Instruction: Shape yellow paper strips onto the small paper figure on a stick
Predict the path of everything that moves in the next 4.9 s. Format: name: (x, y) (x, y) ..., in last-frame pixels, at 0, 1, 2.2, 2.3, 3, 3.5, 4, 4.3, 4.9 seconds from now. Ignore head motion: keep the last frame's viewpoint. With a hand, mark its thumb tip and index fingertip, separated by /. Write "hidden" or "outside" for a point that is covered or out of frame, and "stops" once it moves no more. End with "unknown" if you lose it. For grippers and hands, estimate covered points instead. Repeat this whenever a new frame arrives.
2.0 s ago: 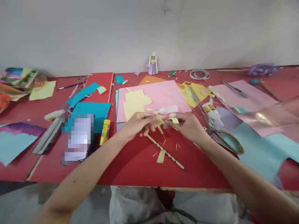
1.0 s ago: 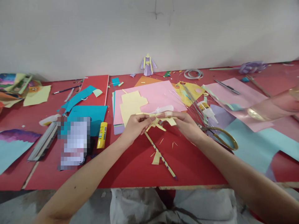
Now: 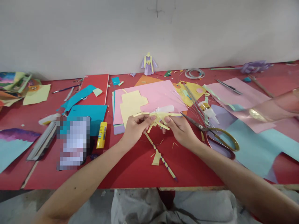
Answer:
yellow paper figure: (159, 118) (159, 118) (160, 120) (160, 120) (159, 122) (160, 122) (161, 127) stops
left hand: (156, 117)/(152, 126) (155, 118)/(151, 127) (158, 120)/(154, 130) (158, 120)/(151, 130) (159, 122)/(158, 124) (158, 121)/(158, 122) (166, 130)/(165, 127) stops
right hand: (165, 118)/(167, 132) (160, 122)/(161, 134) (161, 123)/(162, 134) (160, 124)/(162, 134) (159, 126)/(161, 133) (161, 126)/(160, 131) (160, 129)/(166, 132) stops

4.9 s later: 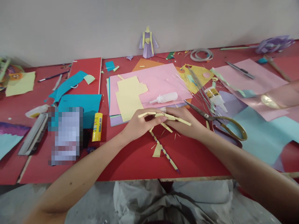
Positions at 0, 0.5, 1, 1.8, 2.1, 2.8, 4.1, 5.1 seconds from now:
yellow paper figure: (163, 116) (163, 117) (164, 118) (165, 119) (164, 119) (164, 118) (160, 111) (159, 110)
left hand: (168, 120)/(167, 117) (167, 119)/(167, 118) (167, 120)/(167, 118) (168, 121)/(167, 119) (168, 121)/(166, 121) (168, 120)/(168, 120) (160, 108)/(149, 120) (158, 105)/(153, 114)
right hand: (162, 119)/(169, 123) (162, 120)/(167, 123) (162, 120)/(169, 124) (162, 121)/(168, 125) (162, 121)/(168, 124) (161, 120)/(170, 124) (157, 119)/(163, 127) (160, 113)/(164, 121)

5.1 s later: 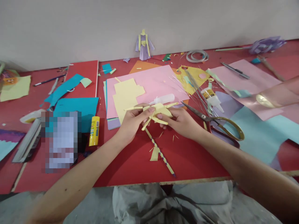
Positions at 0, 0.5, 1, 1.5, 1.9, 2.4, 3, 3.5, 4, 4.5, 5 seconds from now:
yellow paper figure: (156, 112) (158, 114) (159, 115) (159, 116) (159, 115) (160, 115) (160, 115) stops
left hand: (155, 108)/(150, 117) (157, 111)/(154, 114) (162, 115)/(157, 116) (162, 115)/(158, 115) (162, 115)/(158, 118) (162, 115)/(160, 119) (164, 116)/(161, 121) (165, 116)/(160, 122) (164, 117)/(160, 122) (164, 120)/(158, 128) (162, 120)/(155, 129)
right hand: (157, 116)/(161, 124) (158, 115)/(173, 123) (161, 112)/(175, 122) (160, 113)/(169, 124) (160, 115)/(159, 124) (160, 114)/(157, 123) (160, 115)/(163, 125) (160, 114)/(161, 124) (160, 115)/(166, 126) (158, 115)/(174, 123) (159, 116)/(173, 126)

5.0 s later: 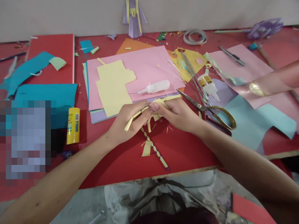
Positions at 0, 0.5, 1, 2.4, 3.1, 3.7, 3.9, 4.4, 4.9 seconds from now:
yellow paper figure: (155, 106) (153, 107) (154, 106) (149, 101) stops
left hand: (155, 110)/(147, 121) (154, 109)/(145, 122) (153, 105)/(143, 122) (145, 94)/(141, 111) (145, 96)/(140, 113) (145, 96)/(140, 113) (144, 95)/(140, 112) (144, 96)/(140, 113) (147, 97)/(143, 113)
right hand: (152, 105)/(168, 116) (151, 105)/(170, 115) (161, 104)/(170, 119) (161, 110)/(165, 120) (181, 113)/(161, 128) (164, 121)/(163, 128) (163, 118)/(160, 119) (182, 99)/(168, 88) (169, 109)/(162, 94)

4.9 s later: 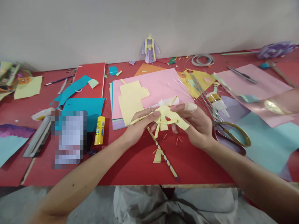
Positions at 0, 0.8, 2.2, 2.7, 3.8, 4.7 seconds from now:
yellow paper figure: (163, 114) (163, 124) (161, 119) (162, 119) (162, 122) (164, 123)
left hand: (160, 112)/(156, 124) (165, 118)/(158, 128) (163, 117)/(157, 127) (165, 116)/(163, 122) (165, 120)/(163, 126) (164, 122)/(163, 126)
right hand: (178, 122)/(172, 111) (174, 130)/(161, 128) (170, 124)/(160, 122) (170, 122)/(161, 117) (169, 122)/(160, 120) (168, 123)/(160, 123)

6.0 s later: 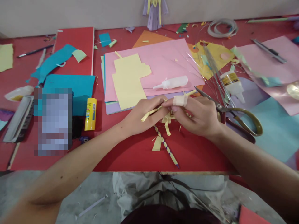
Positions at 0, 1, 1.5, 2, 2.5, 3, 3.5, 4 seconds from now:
yellow paper figure: (168, 108) (168, 108) (168, 108) (167, 103) (166, 96) (164, 93) stops
left hand: (168, 107)/(165, 113) (169, 107)/(166, 113) (168, 108)/(166, 113) (171, 99)/(166, 111) (166, 93)/(162, 104) (164, 89)/(160, 102) (163, 86)/(162, 99) (164, 87)/(162, 99)
right hand: (173, 106)/(166, 109) (173, 106)/(169, 110) (173, 106)/(169, 110) (177, 105)/(168, 100) (177, 107)/(169, 101) (175, 108)/(165, 100) (176, 108)/(165, 100) (172, 109)/(162, 101)

